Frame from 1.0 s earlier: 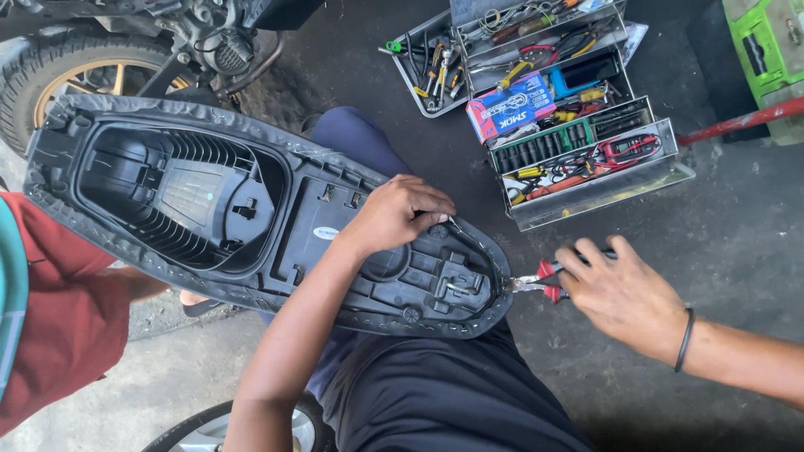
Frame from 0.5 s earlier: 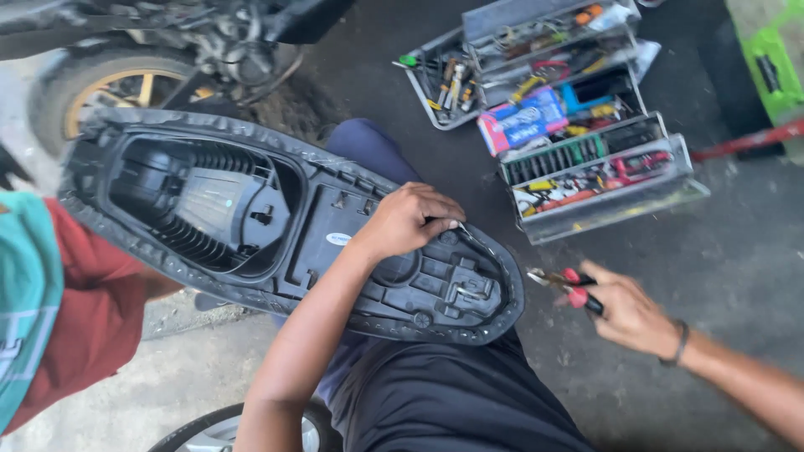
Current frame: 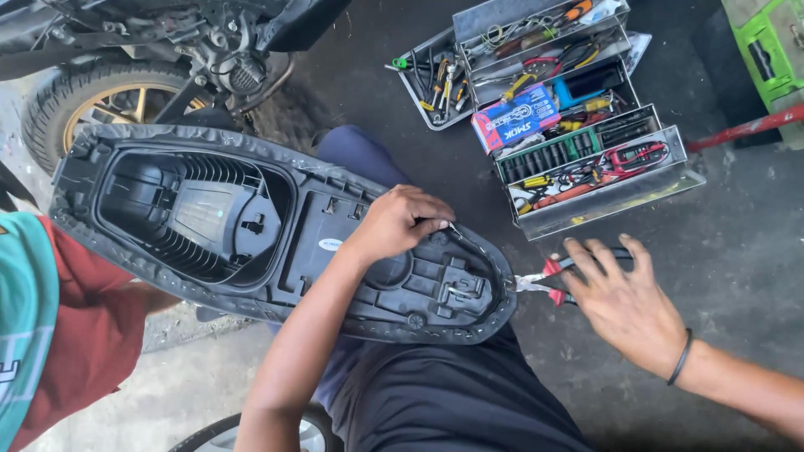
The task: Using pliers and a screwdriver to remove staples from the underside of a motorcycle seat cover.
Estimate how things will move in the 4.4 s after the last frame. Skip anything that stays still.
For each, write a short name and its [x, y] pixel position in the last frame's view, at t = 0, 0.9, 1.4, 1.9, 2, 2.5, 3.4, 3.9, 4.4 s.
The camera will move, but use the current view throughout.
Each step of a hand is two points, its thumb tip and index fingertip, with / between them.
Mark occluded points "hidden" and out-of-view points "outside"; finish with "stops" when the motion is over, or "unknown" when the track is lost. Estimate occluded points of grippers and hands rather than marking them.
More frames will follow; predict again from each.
black motorcycle seat: [284, 235] [279, 235] [285, 231] [282, 209] [285, 207] [286, 202] stops
red and black pliers: [554, 281] [570, 288] [555, 271] [557, 242] [555, 247] [551, 249] [557, 263] [554, 269] [535, 265]
left hand: [447, 225]/[453, 219] [443, 207]/[451, 207] [443, 197]/[451, 196] [437, 160]/[444, 157] [440, 162]/[446, 159] [446, 167]/[452, 165] stops
right hand: [588, 292]/[572, 276] [621, 306]/[580, 283] [583, 274]/[583, 272] [595, 266]/[569, 241] [592, 262]/[574, 246] [582, 264]/[578, 263] [586, 279]/[563, 282] [600, 286]/[563, 266] [575, 278]/[552, 261]

